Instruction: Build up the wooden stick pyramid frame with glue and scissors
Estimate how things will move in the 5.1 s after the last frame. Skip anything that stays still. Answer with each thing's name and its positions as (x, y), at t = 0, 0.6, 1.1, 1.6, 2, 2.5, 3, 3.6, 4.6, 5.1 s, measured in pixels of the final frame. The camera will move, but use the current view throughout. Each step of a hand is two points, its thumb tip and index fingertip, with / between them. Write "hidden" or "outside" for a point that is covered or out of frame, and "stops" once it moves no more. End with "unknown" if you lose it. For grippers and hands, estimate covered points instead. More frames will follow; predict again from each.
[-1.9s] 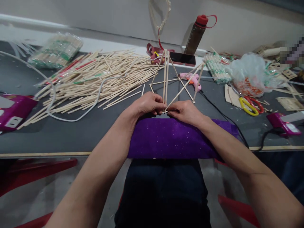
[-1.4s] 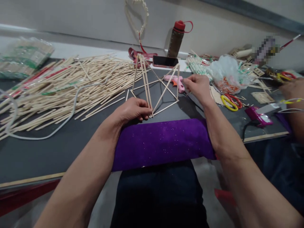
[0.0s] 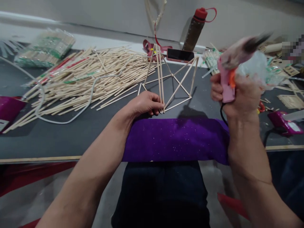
pink hot glue gun: (230, 65) (195, 100) (191, 102) (190, 102) (189, 102) (189, 102) (190, 101) (190, 101) (227, 74) (202, 78)
right hand: (230, 81)/(218, 78) (196, 112)/(193, 112) (191, 110)/(190, 114) (189, 111)/(188, 115) (189, 111)/(188, 115) (188, 111)/(197, 118) (189, 110)/(198, 117) (189, 110)/(195, 115) (232, 69)/(221, 79) (202, 76)/(201, 79)

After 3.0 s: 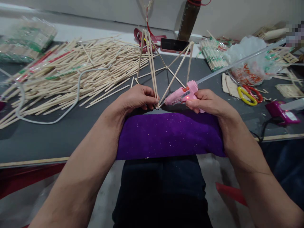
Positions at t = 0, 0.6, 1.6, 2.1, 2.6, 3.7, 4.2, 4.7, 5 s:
pink hot glue gun: (185, 94) (185, 94) (223, 63) (198, 69) (197, 75) stops
right hand: (185, 103)/(194, 111) (184, 104)/(191, 109) (230, 58)/(218, 70) (198, 67)/(197, 71) (201, 69)/(202, 75) (160, 106)/(161, 105) stops

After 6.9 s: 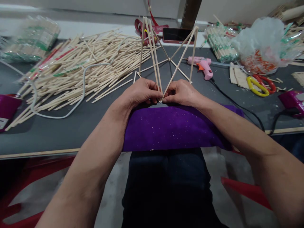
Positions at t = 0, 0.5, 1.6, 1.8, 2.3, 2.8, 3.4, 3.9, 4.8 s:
wooden stick pyramid frame: (166, 63) (166, 62) (166, 62) (166, 63) (167, 62) (168, 63) (168, 63) (170, 65) (174, 72)
left hand: (163, 97)/(160, 97) (163, 97)/(160, 97) (162, 97)/(160, 97) (163, 97)/(160, 97) (163, 93)/(162, 91) (163, 92)/(161, 92) (161, 87)/(158, 86) (161, 85)/(160, 84) (158, 84)/(159, 84)
right hand: (163, 101)/(164, 99) (171, 98)/(167, 98) (164, 101)/(164, 99) (164, 101)/(164, 99) (169, 101)/(164, 98) (169, 99)/(165, 99) (170, 95)/(166, 97) (170, 96)/(168, 97) (199, 19)/(195, 17)

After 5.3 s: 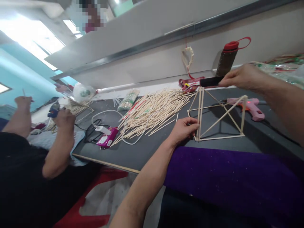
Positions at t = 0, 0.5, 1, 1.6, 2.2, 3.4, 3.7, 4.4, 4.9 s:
wooden stick pyramid frame: (216, 115) (213, 111) (212, 110) (207, 111) (209, 111) (205, 114) (221, 117) stops
single wooden stick: (178, 114) (178, 114) (178, 114) (178, 114) (178, 114) (173, 117) (195, 96) (230, 79) (214, 87)
left hand: (201, 127)/(201, 126) (201, 125)/(201, 124) (201, 123)/(200, 123) (205, 127)/(202, 125) (201, 128)/(201, 127) (181, 120)/(179, 123) (207, 115)/(205, 118) (208, 126)/(206, 128) (195, 121)/(193, 116)

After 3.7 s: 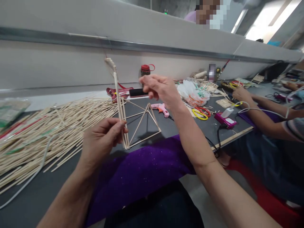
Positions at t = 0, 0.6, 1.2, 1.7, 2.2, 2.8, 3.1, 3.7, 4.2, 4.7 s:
single wooden stick: (119, 108) (139, 96) (135, 101) (135, 110) (133, 115) (132, 115) stops
left hand: (125, 123)/(125, 126) (130, 133)/(129, 135) (121, 131)/(121, 128) (129, 142)/(133, 135) (131, 144)/(134, 137) (134, 144)/(135, 137) stops
right hand: (141, 78)/(141, 86) (145, 66)/(145, 74) (135, 82)/(129, 80) (133, 94)/(128, 92) (130, 100)/(126, 98) (130, 100)/(126, 99) (130, 100)/(126, 100) (129, 102)/(125, 101) (129, 101)/(126, 100) (132, 98)/(126, 98)

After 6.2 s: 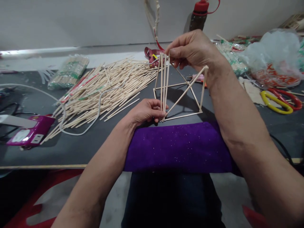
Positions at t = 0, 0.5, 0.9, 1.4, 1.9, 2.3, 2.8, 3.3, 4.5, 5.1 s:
single wooden stick: (167, 85) (168, 84) (167, 84) (166, 84) (166, 84) (167, 85) (174, 78) (163, 73) (147, 69) (162, 80)
left hand: (167, 116)/(168, 110) (167, 116)/(168, 110) (168, 116)/(168, 110) (167, 116)/(167, 111) (168, 116)/(168, 111) (167, 116)/(168, 111) (166, 110)/(166, 106) (164, 54)/(160, 47) (149, 79)/(148, 75) (160, 84)/(159, 81)
right hand: (170, 55)/(165, 55) (171, 52)/(166, 54) (170, 55)/(164, 53) (164, 57)/(166, 52) (161, 54)/(164, 52) (165, 57)/(167, 53) (182, 36)/(185, 27) (164, 1)/outside (245, 58)/(238, 66) (266, 99)/(279, 91)

